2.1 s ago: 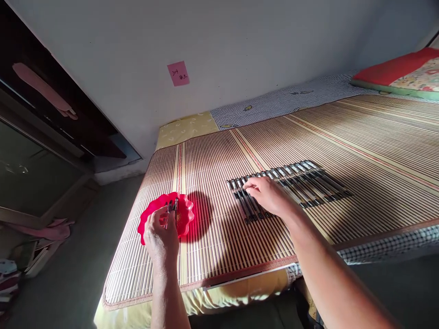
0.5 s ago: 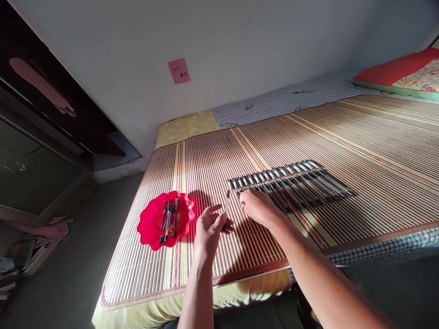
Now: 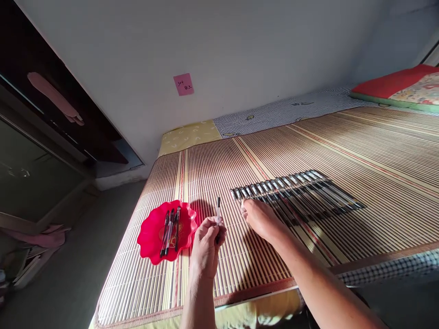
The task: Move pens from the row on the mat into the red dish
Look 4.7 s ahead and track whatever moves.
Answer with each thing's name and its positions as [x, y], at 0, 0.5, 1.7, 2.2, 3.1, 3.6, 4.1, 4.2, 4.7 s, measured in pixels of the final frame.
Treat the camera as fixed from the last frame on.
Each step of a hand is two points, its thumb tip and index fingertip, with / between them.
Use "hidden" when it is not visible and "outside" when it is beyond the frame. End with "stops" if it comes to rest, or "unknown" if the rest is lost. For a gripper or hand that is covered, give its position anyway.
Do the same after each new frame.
clear pen with black grip: [219, 218] [223, 219] [220, 215] [226, 214] [226, 214] [232, 218] [231, 229] stops
thin pen refill: [243, 207] [243, 212] [234, 205] [247, 182] [249, 185] [242, 198] [230, 203] [231, 204] hidden
left hand: [223, 224]/[220, 223] [230, 218]/[228, 227] [231, 214]/[231, 214] [224, 214]/[231, 211] [224, 216]/[226, 212] [229, 216]/[238, 221] [231, 218]/[237, 223] [232, 219]/[238, 224] [235, 220]/[234, 227]
right hand: [248, 211]/[244, 215] [246, 216]/[244, 221] [232, 187]/[230, 192] [260, 167]/[254, 167] [258, 170]/[249, 169] [244, 177]/[240, 181] [229, 195]/[223, 200] [227, 199]/[224, 204] [227, 200]/[227, 204]

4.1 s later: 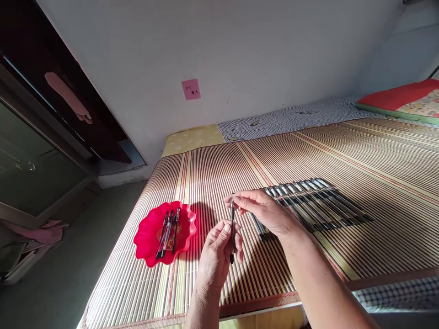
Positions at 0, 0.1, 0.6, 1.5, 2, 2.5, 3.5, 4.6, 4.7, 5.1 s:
clear pen with black grip: [232, 234] [233, 235] [234, 235] [233, 232] [238, 231] [242, 230] [221, 217] [235, 212] [232, 214] [232, 216]
pen cap: hidden hidden hidden hidden [233, 199] [233, 199] [233, 209] [239, 190] [234, 194] [232, 197]
left hand: [232, 222]/[238, 229] [234, 223]/[239, 229] [237, 224]/[235, 232] [235, 222]/[236, 231] [250, 230]/[238, 239] [244, 229]/[250, 241] [225, 221]/[223, 225] [234, 226]/[232, 230] [231, 225]/[231, 229] [233, 228]/[234, 233]
right hand: [232, 198]/[225, 203] [229, 202]/[226, 207] [229, 202]/[229, 208] [232, 202]/[229, 208] [228, 203]/[236, 210] [236, 197]/[237, 200] [233, 212]/[232, 217] [236, 198]/[237, 196] [233, 203]/[235, 199] [230, 207]/[231, 204]

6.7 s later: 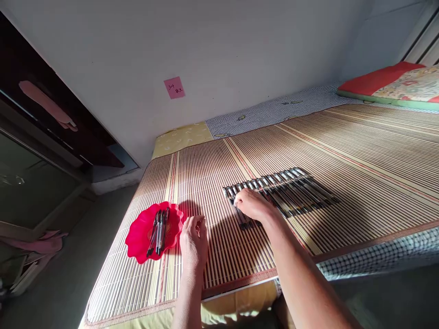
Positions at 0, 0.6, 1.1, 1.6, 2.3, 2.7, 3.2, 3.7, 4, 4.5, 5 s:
clear pen with black grip: [238, 213] [225, 217] [225, 217] [218, 216] [203, 219] [207, 214] [212, 215] [211, 215] [211, 215] [212, 214] [212, 218]
thin pen refill: hidden hidden hidden hidden [222, 210] [220, 197] [222, 179] [221, 179] [222, 180] [214, 188] hidden
left hand: [203, 220]/[205, 220] [215, 225]/[219, 218] [223, 227]/[226, 219] [225, 228]/[221, 219] [204, 232]/[204, 226] [209, 230]/[207, 225] [211, 229]/[210, 223] [209, 230]/[209, 221] [209, 227]/[209, 221] [211, 226]/[210, 221] [214, 226]/[214, 225]
right hand: [242, 205]/[238, 210] [241, 203]/[236, 209] [239, 207]/[236, 213] [224, 218]/[222, 223] [224, 217]/[223, 218] [221, 199]/[222, 200] [217, 183]/[222, 181] [216, 185]/[220, 184] [217, 184]/[222, 182] [211, 197]/[214, 195] [211, 196]/[208, 200]

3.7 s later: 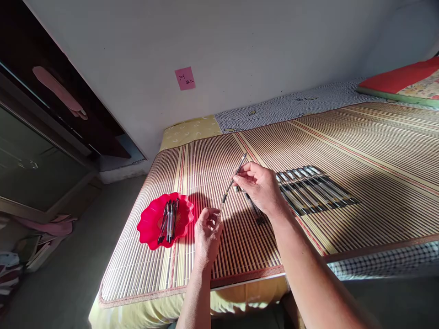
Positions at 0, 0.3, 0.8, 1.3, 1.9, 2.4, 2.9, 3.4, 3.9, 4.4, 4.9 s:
clear pen with black grip: [222, 207] [222, 207] [223, 206] [224, 210] [225, 209] [227, 212] [228, 214] [226, 213] [229, 217] [225, 211] [215, 206]
thin pen refill: [237, 171] [238, 171] [229, 180] hidden hidden hidden hidden hidden hidden hidden hidden
left hand: [219, 222]/[220, 214] [219, 219]/[220, 213] [221, 218]/[221, 213] [226, 218]/[225, 217] [229, 220]/[223, 218] [231, 221]/[225, 220] [234, 224]/[227, 220] [235, 224]/[226, 220] [232, 226]/[231, 230] [231, 219]/[224, 225] [223, 213]/[217, 221]
right hand: [232, 177]/[235, 175] [233, 176]/[237, 174] [226, 188]/[228, 186] [225, 188]/[221, 191] [224, 188]/[223, 191] [221, 191]/[225, 192] [220, 195]/[224, 190] [223, 191]/[224, 195] [226, 191]/[225, 195] [225, 187]/[222, 191] [239, 192]/[231, 194]

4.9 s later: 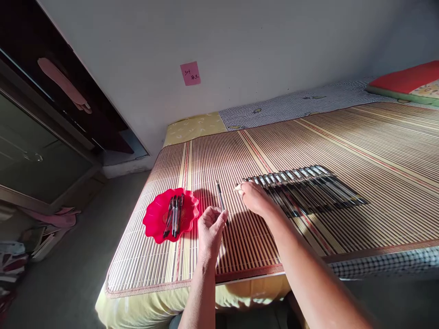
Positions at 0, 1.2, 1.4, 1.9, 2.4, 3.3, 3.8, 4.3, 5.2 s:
clear pen with black grip: [222, 202] [232, 201] [231, 202] [219, 198] [168, 210] [170, 216] stops
clear pen with black grip: hidden hidden hidden hidden hidden [273, 202] [273, 202] [273, 202] [260, 207]
pen cap: [240, 186] [235, 181] [233, 185] [219, 184] [168, 201] hidden hidden hidden hidden
left hand: [230, 209]/[223, 217] [234, 212]/[232, 216] [234, 213]/[231, 216] [220, 212]/[219, 209] [168, 221]/[168, 223] [213, 209]/[212, 209] [219, 212]/[219, 211] [234, 218]/[236, 218] [234, 217]/[236, 217]
right hand: [245, 189]/[236, 191] [232, 178]/[233, 178] [230, 184]/[231, 184] [230, 181]/[230, 180] [231, 183]/[232, 183] [257, 188]/[252, 188] unknown

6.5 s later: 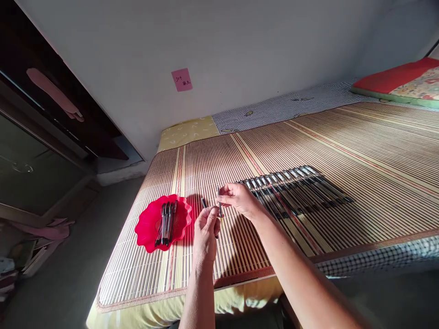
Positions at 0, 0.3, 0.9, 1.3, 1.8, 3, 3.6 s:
clear pen with black grip: [207, 210] [207, 212] [214, 213] [214, 213] [213, 214] [207, 220] [206, 221]
thin pen refill: [220, 203] [219, 202] [234, 181] [233, 181] [232, 184] [220, 200] hidden
left hand: [218, 208]/[218, 213] [224, 211]/[221, 217] [216, 207]/[226, 206] stops
right hand: [211, 200]/[219, 196] [214, 193]/[220, 194] [241, 166]/[239, 167] [240, 166]/[237, 167] [240, 165]/[237, 167] [215, 195]/[220, 196] [215, 195]/[214, 198]

